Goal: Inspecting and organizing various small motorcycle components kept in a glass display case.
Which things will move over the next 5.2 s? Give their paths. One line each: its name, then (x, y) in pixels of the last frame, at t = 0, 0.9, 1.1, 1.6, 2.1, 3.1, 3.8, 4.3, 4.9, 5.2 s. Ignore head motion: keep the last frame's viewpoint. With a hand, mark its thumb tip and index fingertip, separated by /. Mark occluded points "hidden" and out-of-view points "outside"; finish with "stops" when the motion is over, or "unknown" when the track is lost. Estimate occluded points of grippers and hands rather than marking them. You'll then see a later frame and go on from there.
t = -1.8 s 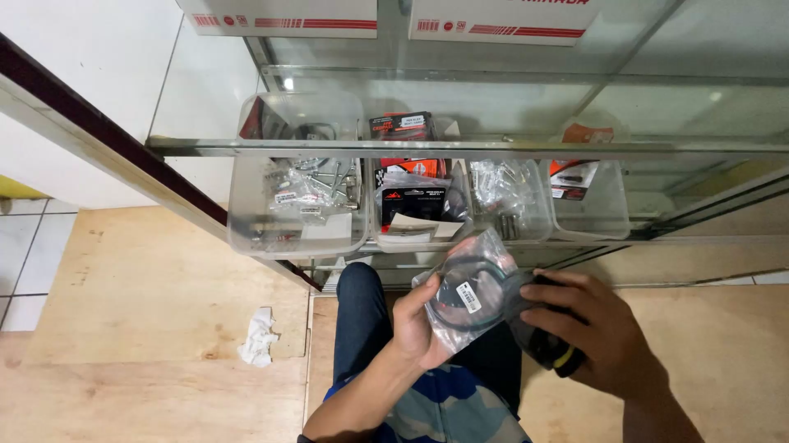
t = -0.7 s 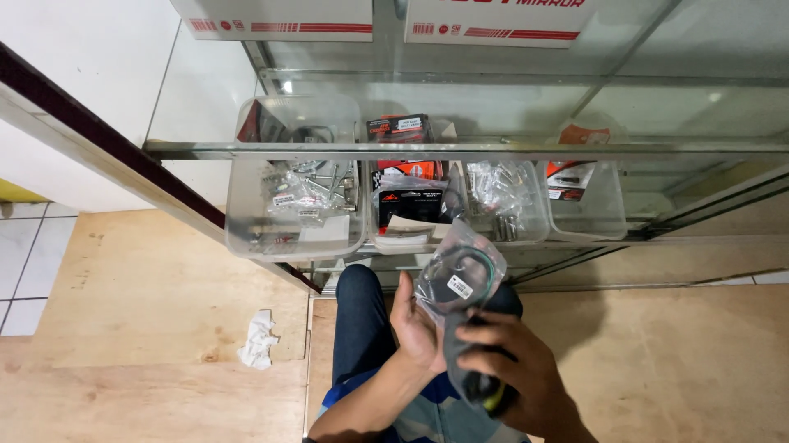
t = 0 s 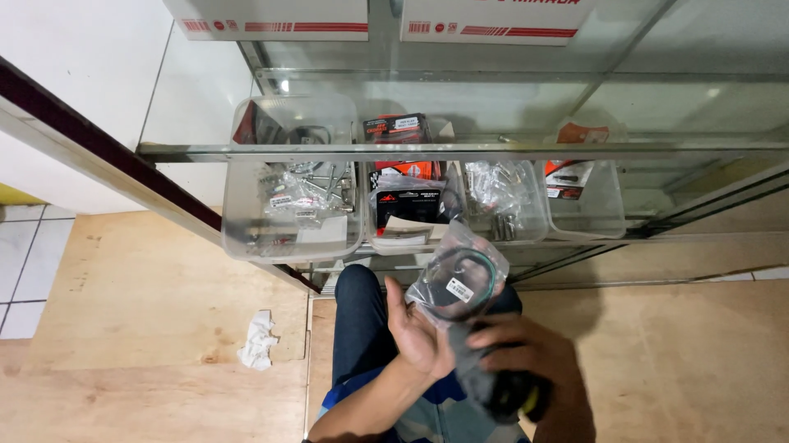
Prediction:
clear bag with dark ring and barcode label: (460, 278) (461, 287) (455, 274) (450, 266) (464, 301) (454, 266) (466, 268) (461, 276) (453, 275) (466, 289)
gray, black and yellow wiping cloth: (496, 374) (513, 299) (483, 336) (467, 305) (494, 268) (474, 329) (496, 315) (500, 310) (480, 311) (514, 264)
left hand: (381, 278)/(458, 247) (389, 282)/(469, 248) (386, 275)/(452, 235) (395, 270)/(462, 241) (419, 271)/(486, 260) (397, 266)/(462, 260) (419, 274)/(478, 265) (414, 270)/(478, 257) (409, 272)/(462, 245) (417, 277)/(478, 262)
right hand: (513, 418)/(490, 367) (515, 311)/(514, 282) (474, 346)/(478, 321) (471, 337)/(469, 290) (496, 276)/(490, 231) (464, 360)/(464, 328) (478, 330)/(479, 317) (489, 336)/(478, 314) (481, 353)/(472, 321) (500, 283)/(496, 252)

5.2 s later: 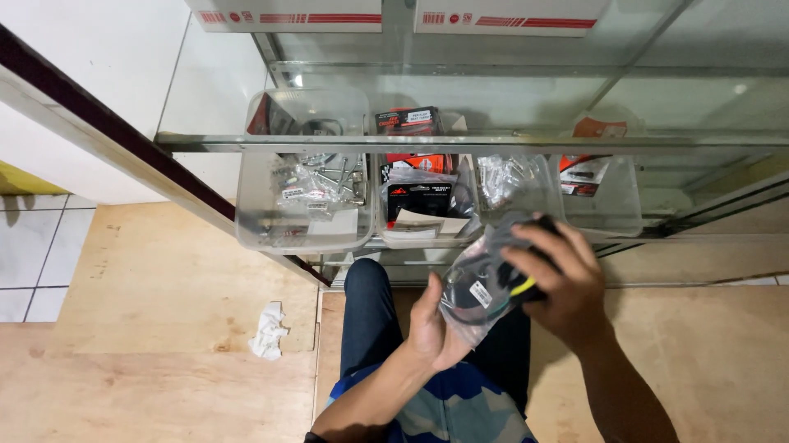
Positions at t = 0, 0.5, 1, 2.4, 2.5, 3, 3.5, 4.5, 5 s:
clear bag with dark ring and barcode label: (476, 285) (460, 307) (471, 270) (476, 283) (473, 278) (472, 282) (465, 281) (466, 303) (470, 317)
gray, black and yellow wiping cloth: (525, 261) (500, 307) (492, 328) (560, 293) (530, 322) (551, 297) (532, 268) (516, 265) (541, 351)
left hand: (427, 272)/(488, 258) (411, 284)/(494, 274) (400, 274)/(461, 250) (416, 271)/(478, 253) (415, 269)/(479, 248) (408, 272)/(473, 252) (398, 265)/(468, 243) (440, 299)/(485, 271) (464, 333)/(462, 260)
right hand: (511, 280)/(508, 248) (490, 333)/(487, 308) (478, 345)/(474, 329) (535, 299)/(556, 277) (514, 341)/(527, 313) (541, 311)/(558, 278) (518, 274)/(532, 251) (501, 271)/(516, 243) (527, 321)/(515, 319)

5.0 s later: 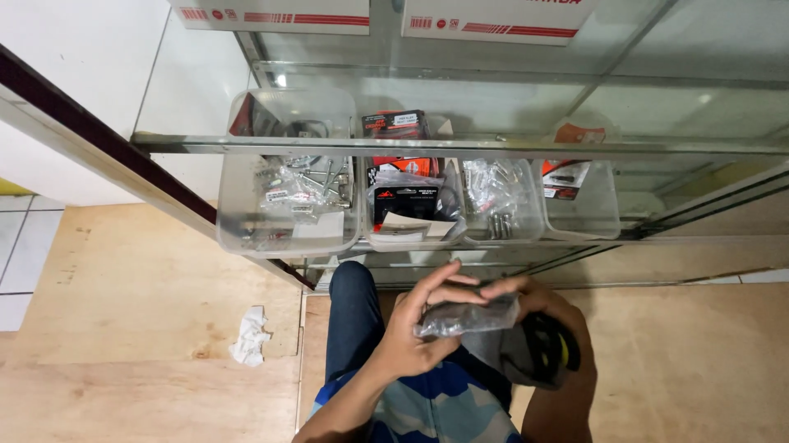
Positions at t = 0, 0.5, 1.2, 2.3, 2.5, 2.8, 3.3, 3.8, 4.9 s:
clear bag with dark ring and barcode label: (466, 317) (463, 325) (446, 299) (445, 311) (466, 314) (460, 285) (468, 309) (467, 309) (557, 261)
gray, black and yellow wiping cloth: (538, 351) (540, 356) (529, 282) (471, 314) (509, 270) (476, 328) (517, 275) (508, 292) (545, 358)
left hand: (460, 334)/(458, 260) (442, 300)/(474, 299) (413, 293)/(437, 254) (407, 286)/(462, 262) (419, 288)/(467, 262) (413, 281)/(458, 255) (425, 288)/(472, 266) (431, 290)/(469, 263) (503, 288)/(546, 258)
right hand: (523, 321)/(511, 319) (537, 344)/(515, 335) (527, 280)/(538, 261) (454, 343)/(452, 313) (498, 275)/(498, 256) (474, 337)/(473, 316) (504, 283)/(509, 263) (496, 300)/(496, 280) (549, 356)/(547, 336)

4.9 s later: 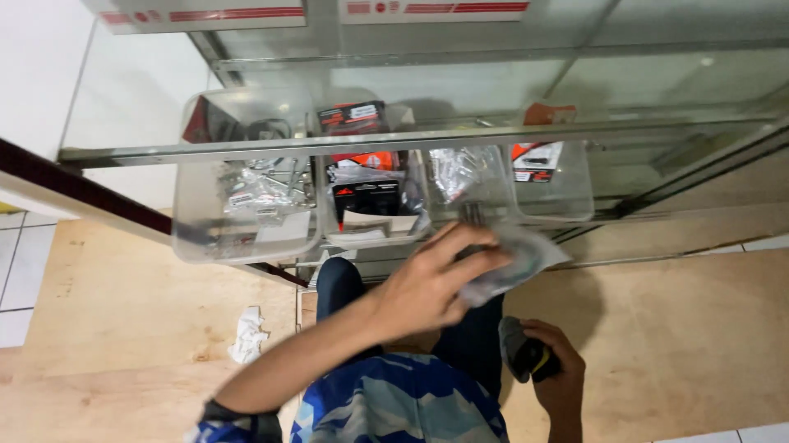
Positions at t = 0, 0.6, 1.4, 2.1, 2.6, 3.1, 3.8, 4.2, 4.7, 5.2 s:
clear bag with dark ring and barcode label: (515, 262) (581, 149) (564, 161) (537, 171) stops
gray, black and yellow wiping cloth: (526, 353) (537, 358) (541, 356) (525, 352) (492, 350) (495, 349) (492, 345) (491, 347) (501, 330) (455, 329)
small clear packet of metal parts: (248, 202) (248, 202) (248, 202) (248, 202) (241, 203) (236, 205) (240, 190) (249, 201) (318, 285) (423, 307)
left hand: (466, 290)/(504, 259) (548, 159)/(570, 141) (556, 153)/(574, 120) (465, 303)/(487, 271) (256, 179)/(238, 147) (239, 201)/(228, 179) (213, 185)/(217, 180) (216, 185)/(241, 177) (300, 277)/(322, 252) (408, 298)/(439, 283)
right hand: (531, 350)/(527, 330) (536, 359)/(541, 335) (543, 362)/(546, 334) (528, 355)/(525, 329) (496, 351)/(491, 328) (498, 350)/(494, 325) (495, 352)/(490, 322) (487, 352)/(488, 325) (499, 338)/(504, 311) (460, 346)/(453, 340)

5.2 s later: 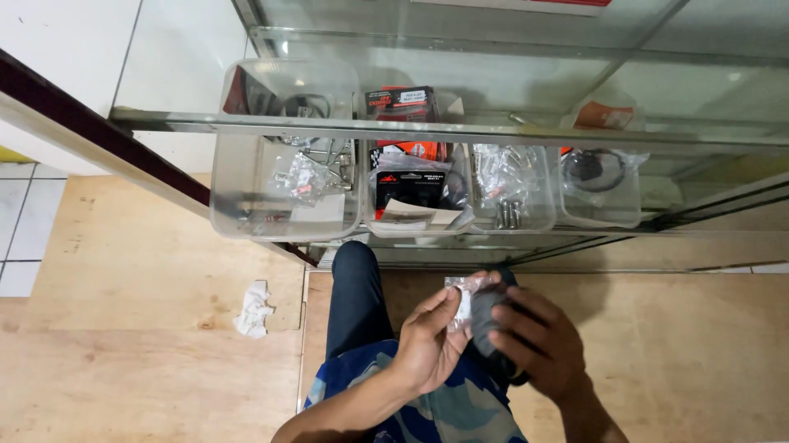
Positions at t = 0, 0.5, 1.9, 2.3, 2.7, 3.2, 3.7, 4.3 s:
gray, black and yellow wiping cloth: (497, 325) (491, 328) (510, 314) (481, 341) (484, 318) (483, 336) (492, 326) (508, 313)
small clear packet of metal parts: (465, 300) (469, 297) (463, 294) (473, 290) (460, 283) (460, 288) (447, 296) (454, 300)
left hand: (450, 290)/(482, 277) (450, 291)/(482, 275) (441, 283)/(475, 269) (443, 288)/(475, 268) (443, 288)/(467, 265) (445, 291)/(469, 272) (437, 285)/(462, 266) (437, 286)/(469, 273)
right hand: (499, 342)/(496, 335) (495, 345)/(484, 336) (508, 328)/(509, 294) (486, 361)/(474, 333) (486, 342)/(473, 326) (493, 362)/(479, 349) (499, 331)/(492, 316) (509, 310)/(506, 296)

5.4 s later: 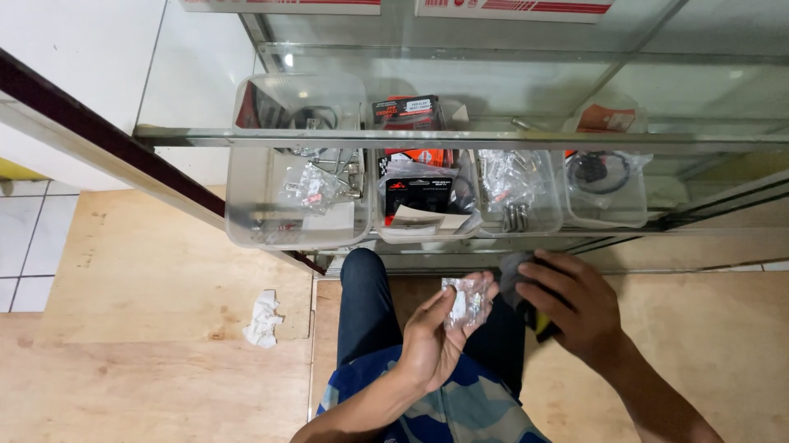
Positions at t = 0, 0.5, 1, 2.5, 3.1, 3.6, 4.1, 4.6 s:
gray, black and yellow wiping cloth: (528, 293) (509, 288) (488, 307) (490, 313) (496, 308) (501, 266) (489, 347) (486, 327)
small clear packet of metal parts: (465, 302) (464, 300) (454, 295) (450, 290) (452, 294) (456, 289) (462, 285) (469, 272)
left hand: (448, 289)/(480, 278) (445, 290)/(475, 277) (443, 285)/(472, 269) (439, 280)/(469, 262) (438, 287)/(465, 262) (439, 287)/(463, 264) (441, 279)/(475, 266) (446, 262)/(480, 254)
right hand: (531, 299)/(521, 284) (514, 299)/(503, 287) (494, 325)/(487, 315) (489, 321)/(490, 321) (493, 316)/(490, 313) (498, 299)/(487, 265) (494, 381)/(475, 354) (486, 359)/(470, 335)

